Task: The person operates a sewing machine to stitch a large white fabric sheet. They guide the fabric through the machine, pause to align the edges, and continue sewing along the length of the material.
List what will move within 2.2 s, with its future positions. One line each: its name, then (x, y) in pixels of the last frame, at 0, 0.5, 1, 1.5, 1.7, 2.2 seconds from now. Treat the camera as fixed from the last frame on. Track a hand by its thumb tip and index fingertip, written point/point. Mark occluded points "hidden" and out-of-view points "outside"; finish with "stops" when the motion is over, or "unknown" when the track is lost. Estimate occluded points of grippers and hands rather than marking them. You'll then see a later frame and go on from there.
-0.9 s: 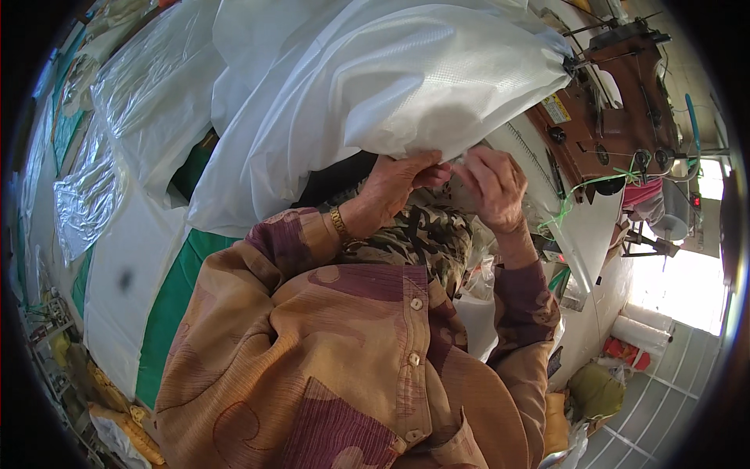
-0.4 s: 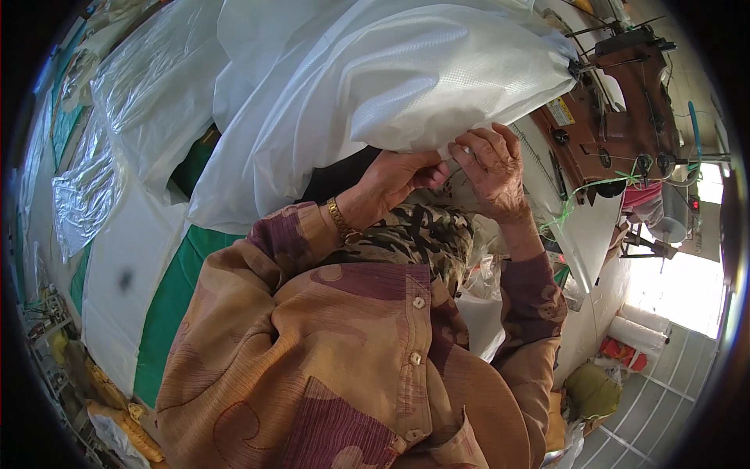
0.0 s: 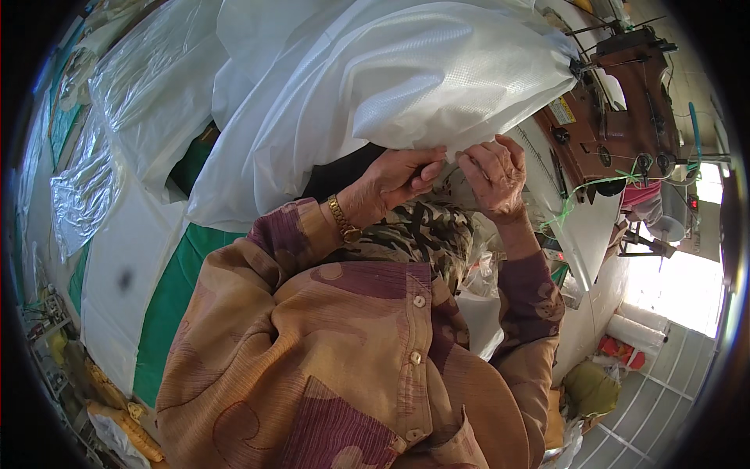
large white fabric sheet: (373, 80) (373, 80) (373, 82) (372, 81) (385, 72) (421, 49)
left hand: (441, 146)/(437, 162) (447, 148)/(441, 166) (448, 158)/(444, 166) (451, 159)/(450, 174) (467, 265)/(490, 236) (443, 167)/(447, 160)

